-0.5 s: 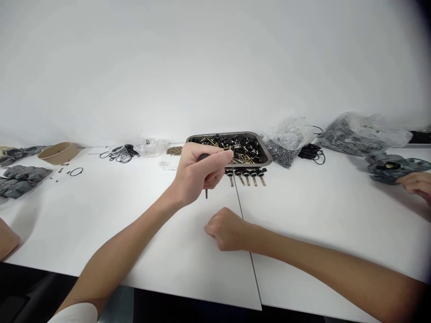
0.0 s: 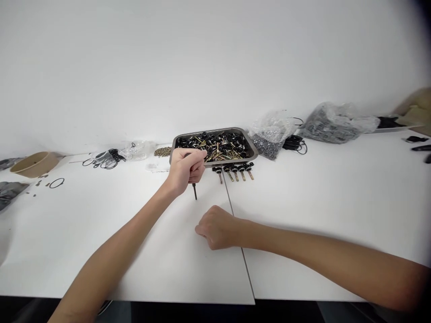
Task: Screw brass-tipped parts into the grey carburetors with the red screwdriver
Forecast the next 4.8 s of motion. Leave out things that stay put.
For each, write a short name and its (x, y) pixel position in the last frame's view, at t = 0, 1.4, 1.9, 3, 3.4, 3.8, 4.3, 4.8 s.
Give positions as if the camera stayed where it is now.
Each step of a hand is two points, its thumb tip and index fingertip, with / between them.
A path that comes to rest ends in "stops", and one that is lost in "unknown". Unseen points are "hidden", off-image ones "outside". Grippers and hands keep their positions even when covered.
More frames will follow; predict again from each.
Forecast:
red-handled screwdriver: (193, 179) (216, 198) (215, 197) (210, 192) (216, 199) stops
left hand: (210, 152)/(187, 167) (210, 202)/(225, 200) (214, 204)/(226, 200) (213, 204)/(222, 201) (218, 207)/(225, 198) stops
right hand: (216, 234)/(214, 234) (213, 234)/(214, 235) (212, 235)/(213, 235) (217, 217)/(217, 218) (235, 137)/(233, 141) (220, 147)/(226, 146) (220, 152)/(222, 146) (222, 150)/(220, 145)

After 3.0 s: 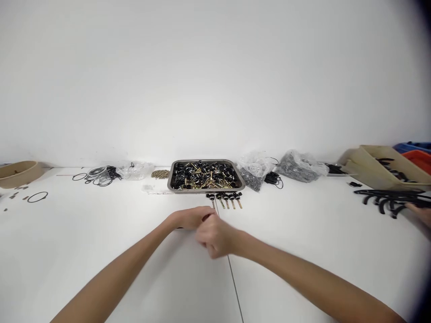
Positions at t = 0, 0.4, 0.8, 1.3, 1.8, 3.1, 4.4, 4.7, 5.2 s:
red-handled screwdriver: (205, 217) (210, 224) (210, 224) (210, 223) (210, 223) (200, 225) stops
brass-tipped part with black head: hidden hidden hidden hidden hidden (203, 173) (203, 205) (206, 205) (206, 201)
left hand: (209, 229)/(216, 227) (213, 233)/(218, 224) (212, 232)/(219, 224) (214, 231)/(219, 223) (213, 231)/(219, 224) (203, 183)/(200, 169) (202, 197)/(199, 200) (199, 210)/(203, 216) (200, 212)/(205, 212)
right hand: (211, 243)/(212, 243) (229, 168)/(226, 171) (215, 175)/(220, 175) (215, 179)/(216, 174) (217, 178)/(215, 173) (205, 172)/(200, 167) (225, 173)/(219, 170) (225, 175)/(219, 172) (223, 178)/(216, 174)

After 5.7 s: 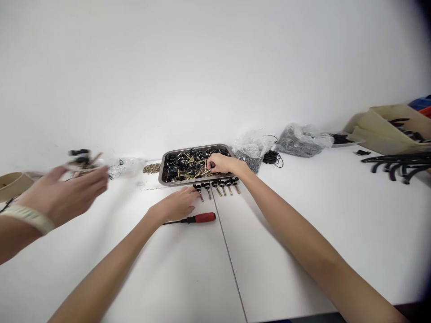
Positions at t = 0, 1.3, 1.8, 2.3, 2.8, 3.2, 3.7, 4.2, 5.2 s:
grey carburetor: (82, 162) (82, 162) (82, 162) (82, 162) (82, 162) (82, 162) (82, 162) (82, 162) (59, 200)
brass-tipped part with black head: hidden hidden hidden hidden (204, 152) (183, 164) (175, 173) (144, 198) hidden
left hand: (192, 205)/(201, 202) (193, 206)/(202, 201) (193, 206)/(201, 201) (192, 207)/(201, 200) (193, 185)/(198, 177) (189, 173)/(191, 167) (178, 177)/(177, 171) (142, 197)/(144, 197) unknown
right hand: (214, 171)/(210, 171) (217, 160)/(212, 160) (210, 167)/(206, 159) (214, 170)/(207, 161) (204, 160)/(201, 149) (189, 175)/(180, 159) (189, 155)/(186, 151) (178, 177)/(180, 176) (56, 200)/(52, 188)

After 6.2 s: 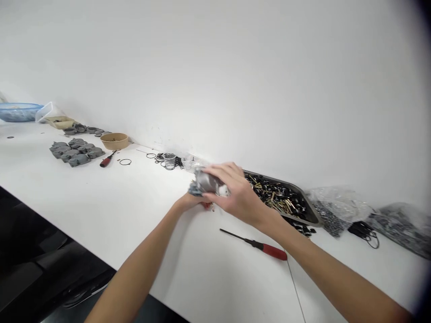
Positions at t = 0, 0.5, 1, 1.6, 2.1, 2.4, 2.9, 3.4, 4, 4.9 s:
grey carburetor: (207, 183) (344, 291) (307, 297) (314, 287) (286, 309) (304, 299) (292, 290) (284, 283) stops
brass-tipped part with black head: hidden (215, 199) (215, 201) (214, 201) (214, 201) (215, 202) (217, 201) (217, 202) (238, 256) (254, 267)
right hand: (206, 191)/(200, 172) (363, 321)/(326, 284) (325, 307)/(299, 291) (279, 284)/(271, 272) (269, 276)/(261, 261) (307, 295)/(279, 265) outside/(273, 258) (295, 322)/(269, 251) stops

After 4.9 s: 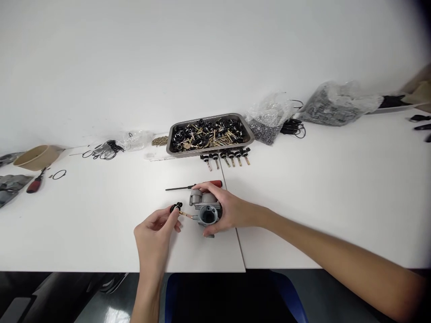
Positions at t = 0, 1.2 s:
brass-tipped part with black head: (182, 211) (196, 216)
left hand: (178, 209)/(176, 210) (145, 213)/(149, 234)

